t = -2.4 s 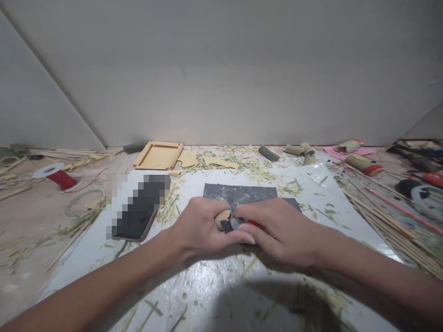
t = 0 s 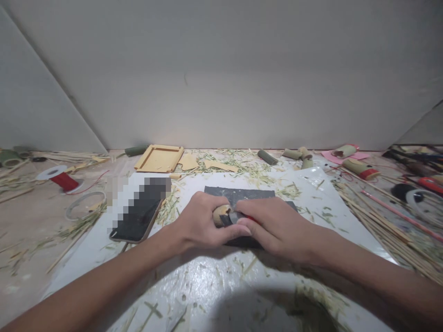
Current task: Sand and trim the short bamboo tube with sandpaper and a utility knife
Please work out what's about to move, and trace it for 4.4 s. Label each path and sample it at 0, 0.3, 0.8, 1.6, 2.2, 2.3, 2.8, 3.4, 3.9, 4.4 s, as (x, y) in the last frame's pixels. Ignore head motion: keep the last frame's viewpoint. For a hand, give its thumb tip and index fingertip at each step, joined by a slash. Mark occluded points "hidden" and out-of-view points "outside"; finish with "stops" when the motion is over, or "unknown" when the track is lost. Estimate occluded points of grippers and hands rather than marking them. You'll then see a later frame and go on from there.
red utility knife: (247, 219) (258, 208) (250, 223) (251, 217) (251, 223) (252, 223) (252, 227) (259, 210) (249, 229) (249, 230)
left hand: (250, 231)/(222, 226) (248, 229)/(225, 220) (253, 243)/(221, 226) (255, 232)/(226, 229) (248, 243)/(218, 228) (248, 244)/(218, 227) (255, 248)/(221, 233) (256, 234)/(224, 225) (263, 256)/(221, 228) (261, 255)/(223, 231)
right hand: (239, 221)/(250, 231) (243, 210)/(251, 221) (239, 227)/(255, 236) (241, 222)/(257, 230) (240, 228)/(256, 236) (241, 230)/(256, 236) (240, 232)/(258, 239) (244, 214)/(254, 223) (242, 236)/(259, 246) (239, 233)/(258, 246)

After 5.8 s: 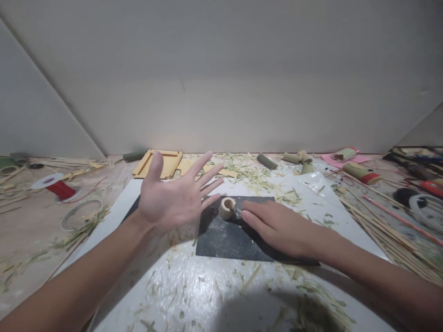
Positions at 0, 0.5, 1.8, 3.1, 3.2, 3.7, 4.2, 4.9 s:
short pale bamboo tube: (227, 208) (227, 208) (227, 208) (233, 223) (236, 226) stops
red utility knife: (249, 216) (263, 203) (258, 185) (258, 237) (258, 239) (257, 244) (257, 245) (256, 241)
left hand: (168, 152)/(214, 155) (181, 154)/(219, 153) (207, 149)/(227, 152) (238, 234)/(247, 220) (238, 235)/(250, 223) (237, 236)/(251, 225) (236, 235)/(250, 225) (235, 234)/(246, 223)
right hand: (241, 213)/(251, 227) (237, 207)/(262, 214) (236, 186)/(250, 200) (252, 234)/(265, 247) (252, 236)/(265, 249) (252, 240)/(264, 253) (253, 241)/(264, 254) (251, 236)/(262, 254)

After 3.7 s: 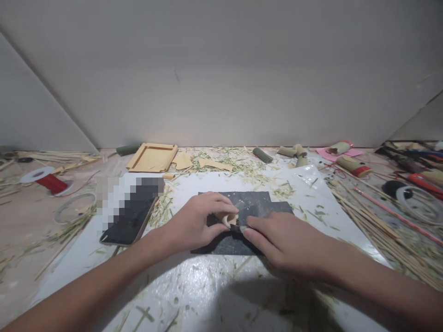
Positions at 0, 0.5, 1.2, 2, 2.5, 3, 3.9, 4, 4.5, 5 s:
short pale bamboo tube: (229, 219) (231, 220) (230, 217) (224, 209) (224, 207) (226, 213) (227, 215) (227, 215) (228, 210) (232, 200)
red utility knife: (249, 234) (249, 235) (248, 231) (241, 217) (262, 208) (245, 221) (245, 221) (246, 222) (245, 219) (250, 207)
left hand: (230, 226)/(243, 216) (229, 226)/(243, 216) (228, 225)/(239, 214) (226, 216)/(232, 204) (228, 215)/(226, 202) (232, 221)/(228, 209) (232, 221)/(230, 211) (232, 221)/(230, 210) (234, 218)/(230, 206) (236, 207)/(236, 197)
right hand: (244, 230)/(256, 243) (245, 231)/(256, 243) (243, 227)/(254, 243) (238, 214)/(247, 225) (247, 201)/(259, 215) (244, 221)/(248, 232) (243, 222)/(246, 232) (244, 223)/(248, 233) (244, 216)/(249, 227) (248, 204)/(252, 213)

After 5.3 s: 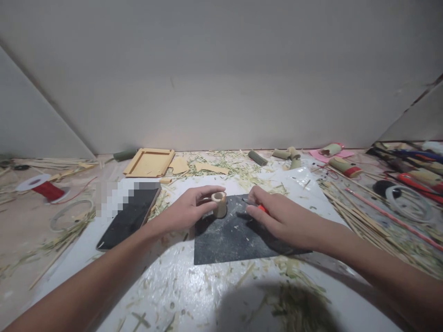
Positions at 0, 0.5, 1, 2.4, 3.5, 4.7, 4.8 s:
short pale bamboo tube: (219, 204) (223, 206) (225, 210) (226, 212) (222, 205) stops
red utility knife: (260, 208) (245, 208) (246, 209) (246, 210) (245, 206) stops
left hand: (221, 203)/(228, 192) (226, 211)/(233, 195) (229, 218)/(233, 200) (230, 218)/(235, 204) (226, 211)/(230, 199) (224, 211)/(233, 200) (224, 210)/(234, 200)

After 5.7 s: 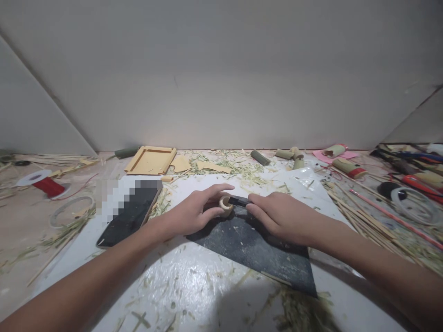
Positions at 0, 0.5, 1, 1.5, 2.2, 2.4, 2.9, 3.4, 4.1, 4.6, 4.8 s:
short pale bamboo tube: (226, 205) (225, 204) (226, 205) (216, 197) (221, 209) (220, 210) (219, 213) (217, 209) (216, 199) (217, 203) (218, 205)
red utility knife: (249, 203) (248, 203) (248, 207) (263, 197) (258, 209) (255, 213) (252, 220) (252, 216) (254, 206) (253, 210) (253, 214)
left hand: (225, 209)/(236, 189) (227, 210)/(236, 199) (225, 211)/(235, 201) (218, 186)/(226, 180) (241, 218)/(246, 203) (244, 224)/(237, 207) (251, 236)/(234, 220) (251, 228)/(229, 218) (249, 212)/(224, 212) (243, 223)/(232, 209) (241, 228)/(232, 213)
right hand: (248, 206)/(256, 215) (246, 208)/(254, 215) (244, 208)/(250, 221) (253, 187)/(265, 209) (251, 212)/(256, 217) (248, 217)/(257, 222) (246, 226)/(262, 231) (246, 222)/(258, 227) (248, 206)/(251, 205) (244, 219)/(254, 224) (244, 220)/(257, 225)

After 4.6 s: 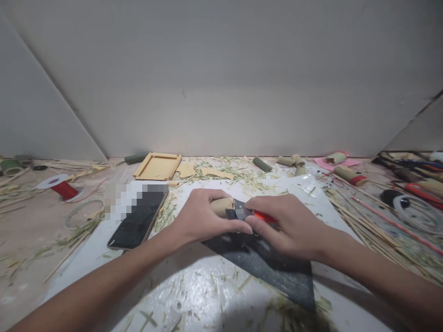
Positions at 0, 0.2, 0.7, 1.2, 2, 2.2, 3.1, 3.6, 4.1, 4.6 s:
short pale bamboo tube: (222, 207) (223, 209) (223, 212) (221, 205) (222, 197) (222, 201) (222, 205) (221, 200) (223, 212) (222, 213)
red utility knife: (255, 214) (256, 217) (256, 221) (255, 212) (264, 192) (256, 205) (252, 209) (267, 184) (252, 213) (250, 220)
left hand: (246, 226)/(236, 213) (244, 231)/(236, 217) (249, 238)/(237, 221) (252, 224)/(230, 214) (240, 203)/(234, 198) (239, 209)/(234, 203) (245, 213)/(225, 216) (245, 208)/(229, 208) (244, 226)/(232, 213) (245, 233)/(222, 224)
right hand: (247, 222)/(257, 228) (248, 224)/(259, 229) (248, 224)/(256, 232) (246, 217)/(251, 220) (254, 193)/(257, 199) (248, 209)/(253, 213) (246, 215)/(253, 217) (259, 183)/(261, 189) (245, 214)/(247, 219) (241, 224)/(255, 233)

